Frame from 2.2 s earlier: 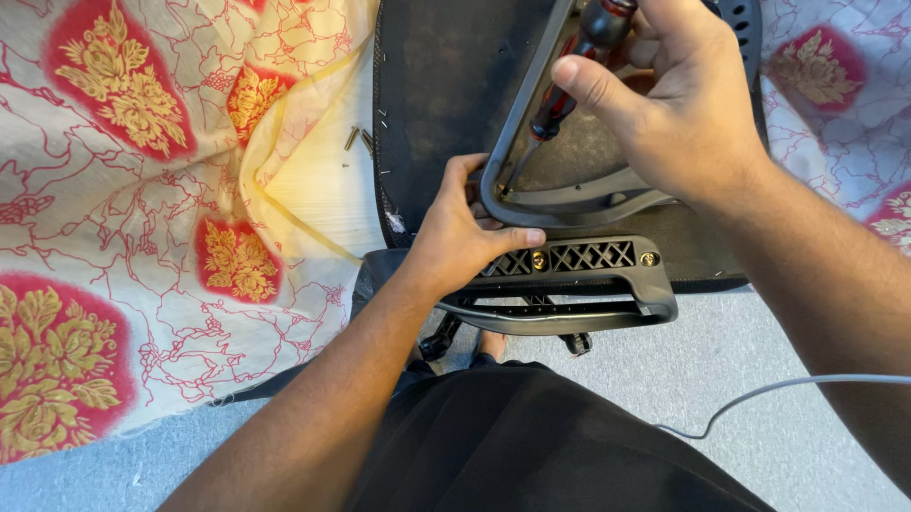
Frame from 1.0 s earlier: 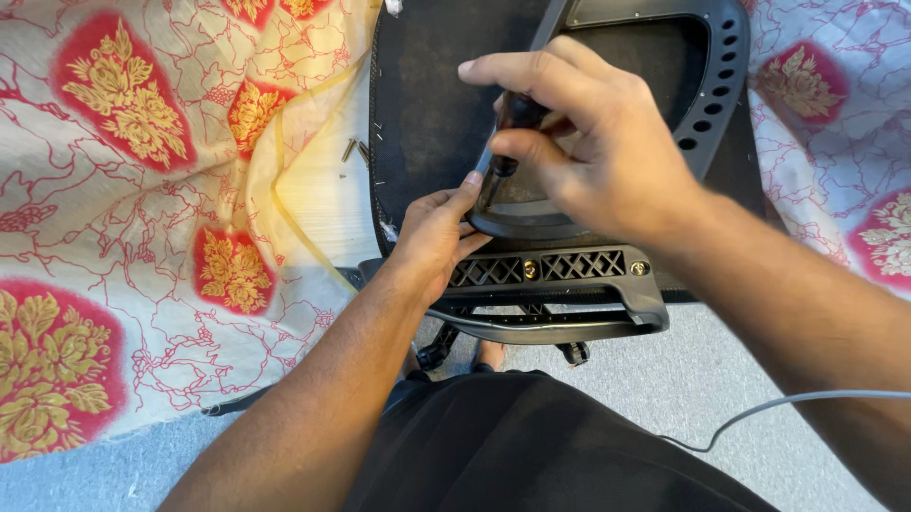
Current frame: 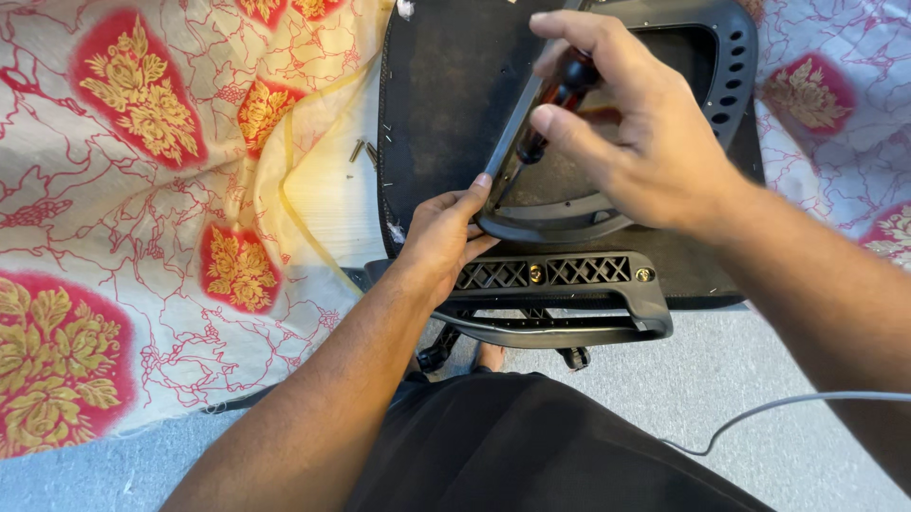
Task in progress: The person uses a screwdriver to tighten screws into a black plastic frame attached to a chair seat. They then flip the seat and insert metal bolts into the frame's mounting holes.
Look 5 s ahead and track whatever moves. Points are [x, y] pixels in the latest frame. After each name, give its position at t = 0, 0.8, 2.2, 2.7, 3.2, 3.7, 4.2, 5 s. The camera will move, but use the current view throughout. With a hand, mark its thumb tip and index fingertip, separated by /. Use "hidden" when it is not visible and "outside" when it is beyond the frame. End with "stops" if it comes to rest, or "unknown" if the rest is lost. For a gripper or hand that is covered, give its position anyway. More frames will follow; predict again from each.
red and black screwdriver: [541, 131] [515, 140] [791, 219] [799, 253] [789, 277] [791, 286] [798, 289] [797, 291]
black plastic armrest frame with round holes: [712, 142] [678, 184] [665, 199] stops
left hand: [480, 177]/[495, 203] [481, 173]/[493, 201] [374, 172]/[370, 166] [341, 184]/[334, 180] [550, 189]/[552, 179] [562, 218]/[564, 213] [546, 211]/[559, 216] [557, 217]/[562, 207]
right hand: [539, 117]/[533, 34] [507, 148]/[512, 80] [874, 136]/[883, 105] [871, 186]/[880, 157] [866, 199]/[873, 181] [864, 214]/[865, 198] [875, 219]/[873, 202] [874, 224]/[871, 208]

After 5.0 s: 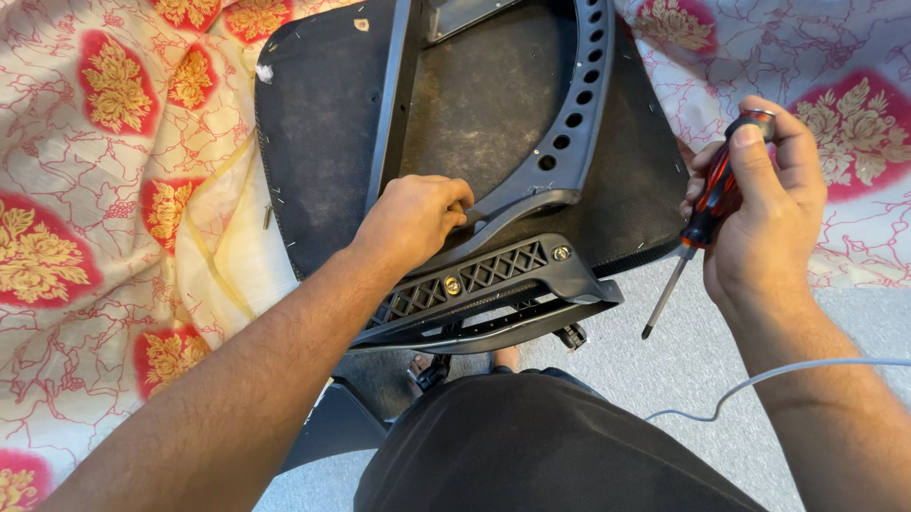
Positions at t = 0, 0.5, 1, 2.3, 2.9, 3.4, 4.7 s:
red and black screwdriver: [706, 216] [704, 221] [703, 219] [690, 195] [667, 130] [509, 145] [481, 148]
left hand: [465, 215]/[469, 202] [464, 216]/[466, 203] [465, 220]/[471, 203] [460, 222]/[452, 213] [443, 224]/[447, 241] [449, 220]/[462, 214] [459, 222]/[452, 228]
right hand: [749, 129]/[747, 111] [745, 133]/[741, 116] [746, 131]/[742, 114] [727, 122]/[745, 72] [731, 92]/[755, 49] [522, 115]/[549, 53] [476, 143]/[478, 76]

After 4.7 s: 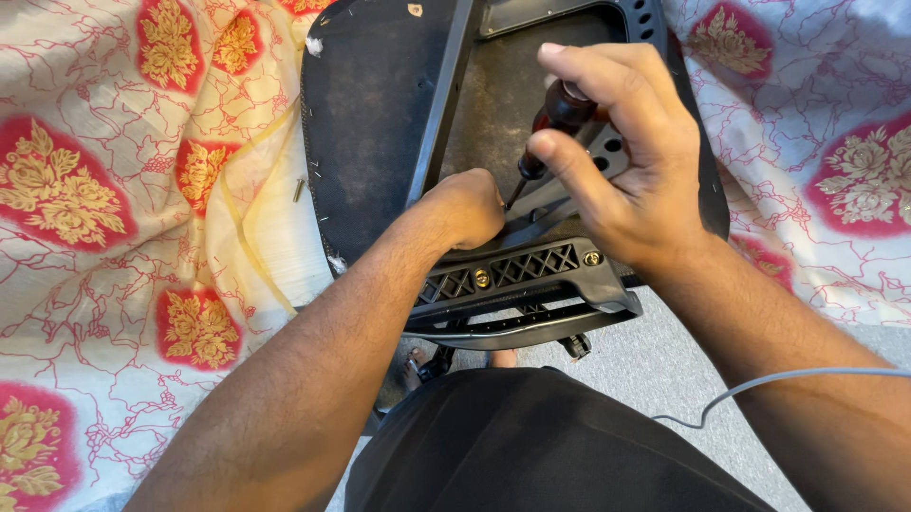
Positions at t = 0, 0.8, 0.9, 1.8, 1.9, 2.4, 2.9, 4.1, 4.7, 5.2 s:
red and black screwdriver: [544, 142] [544, 149] [550, 139] [537, 136] [544, 130] [544, 145] [545, 138] [549, 140] [514, 159] [525, 151]
black plastic armrest frame with round holes: [598, 168] [576, 185] [600, 162] [581, 180] [597, 163] [601, 157] [585, 177] [585, 177] [597, 169] [603, 162]
right hand: [538, 137]/[556, 69] [543, 140]/[538, 60] [535, 137]/[546, 54] [550, 134]/[542, 47] [526, 135]/[545, 54] [532, 116]/[553, 50] [555, 113]/[559, 32] [555, 128]/[557, 61] [508, 179]/[488, 100] [500, 168]/[504, 65]

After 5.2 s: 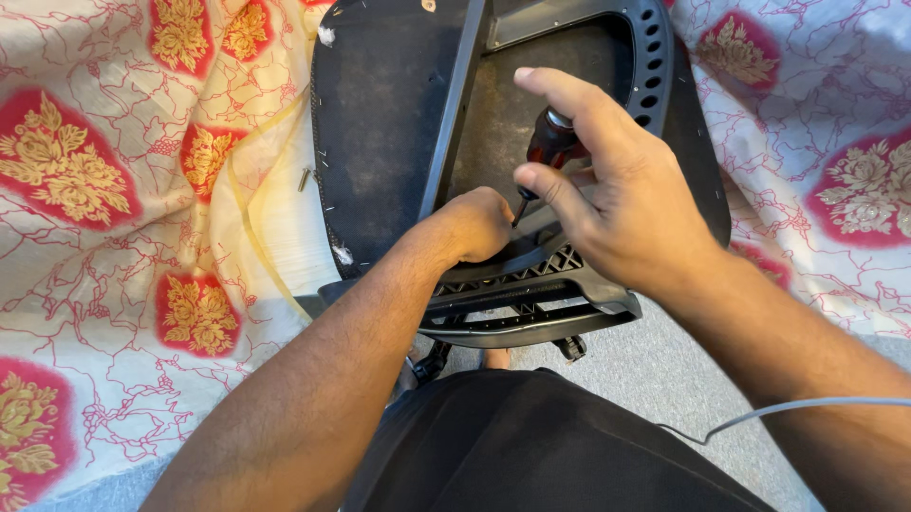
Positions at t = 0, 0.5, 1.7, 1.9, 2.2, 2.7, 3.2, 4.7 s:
red and black screwdriver: [542, 159] [535, 163] [735, 305] [700, 305] [691, 294] [689, 294] [697, 287] [648, 292]
black plastic armrest frame with round holes: [612, 171] [631, 145] [597, 193] [610, 193] [624, 198] [635, 192] [683, 133] [648, 150]
metal bolt: [303, 179] [303, 179] [303, 179] [303, 179] [303, 179] [303, 179] [303, 179] [322, 192]
left hand: [496, 234]/[501, 229] [507, 246]/[504, 228] [518, 215]/[491, 229] [529, 217]/[503, 233] [577, 233]/[535, 204] [590, 270]/[554, 204] [675, 205]/[608, 172] [330, 199]/[327, 175]
right hand: [516, 175]/[527, 73] [524, 170]/[529, 114] [705, 227]/[707, 200] [651, 236]/[658, 200] [645, 234]/[660, 190] [662, 227]/[665, 190] [733, 183]/[705, 159] [666, 197]/[639, 205]

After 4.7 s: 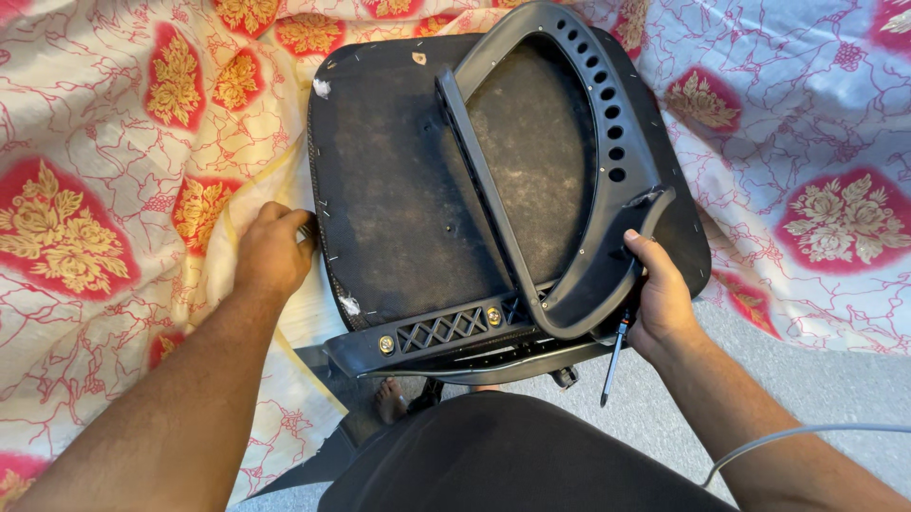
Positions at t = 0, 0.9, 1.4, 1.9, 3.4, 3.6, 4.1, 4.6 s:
red and black screwdriver: [623, 324] [625, 323] [622, 322] [620, 320] [619, 381] [621, 379] [577, 404] [606, 393]
black plastic armrest frame with round holes: [615, 192] [616, 192] [615, 191] [614, 190] [614, 186] [616, 183] [626, 186] [649, 229]
black chair seat with attached armrest: [501, 188] [501, 188] [501, 188] [501, 188] [491, 219] [491, 227] [492, 239] [486, 258]
metal bolt: [303, 233] [243, 223] [227, 224] [255, 227] hidden hidden hidden hidden
left hand: [312, 241]/[309, 218] [232, 207]/[242, 207] [215, 201]/[211, 192] [242, 186]/[256, 173] [321, 183]/[317, 243] [320, 225]/[323, 291] [286, 130]/[272, 139] [323, 121]/[286, 150]
right hand: [634, 235]/[610, 242] [631, 237]/[612, 239] [628, 239]/[607, 244] [628, 245]/[610, 250] [666, 315]/[645, 331] [645, 316]/[640, 323] [619, 334]/[589, 333] [646, 349]/[591, 342]

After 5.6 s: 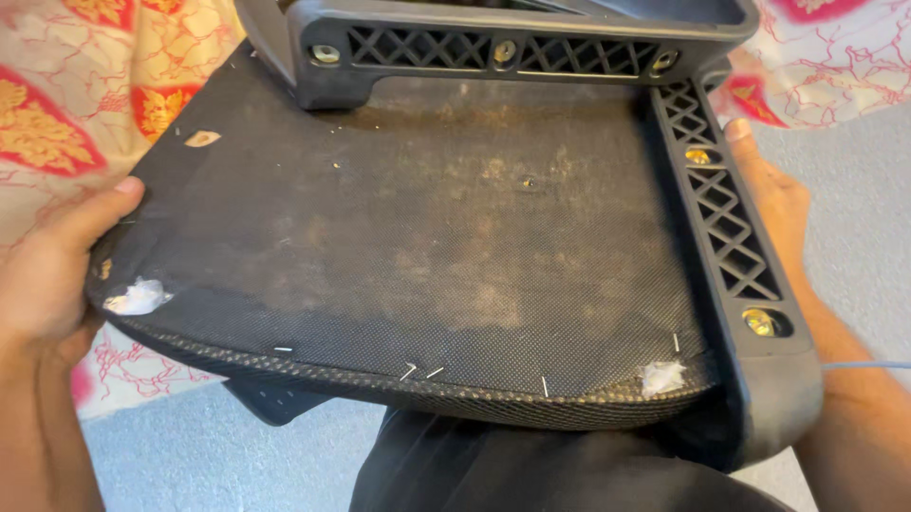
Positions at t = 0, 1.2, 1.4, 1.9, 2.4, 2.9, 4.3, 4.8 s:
red and black screwdriver: hidden [705, 160] [687, 121] [656, 68] [631, 24] hidden [578, 46] [572, 53]
black plastic armrest frame with round holes: [498, 36] [493, 40] [307, 77] [265, 82] [228, 86] outside outside outside
black chair seat with attached armrest: [441, 213] [441, 199] [404, 210] [369, 202] [400, 191] [412, 164] [368, 172] [360, 171]
left hand: [135, 187]/[176, 187] [242, 181]/[258, 185] [176, 205]/[189, 195] [99, 248]/[131, 233] [140, 265]/[190, 246] [107, 250]/[169, 233] [125, 243]/[172, 214] [126, 239]/[175, 215]
right hand: [739, 130]/[693, 162] [664, 166]/[680, 126] [656, 139]/[662, 89] [600, 70]/[589, 52] [621, 44]/[612, 4] [652, 38]/[643, 11] outside outside

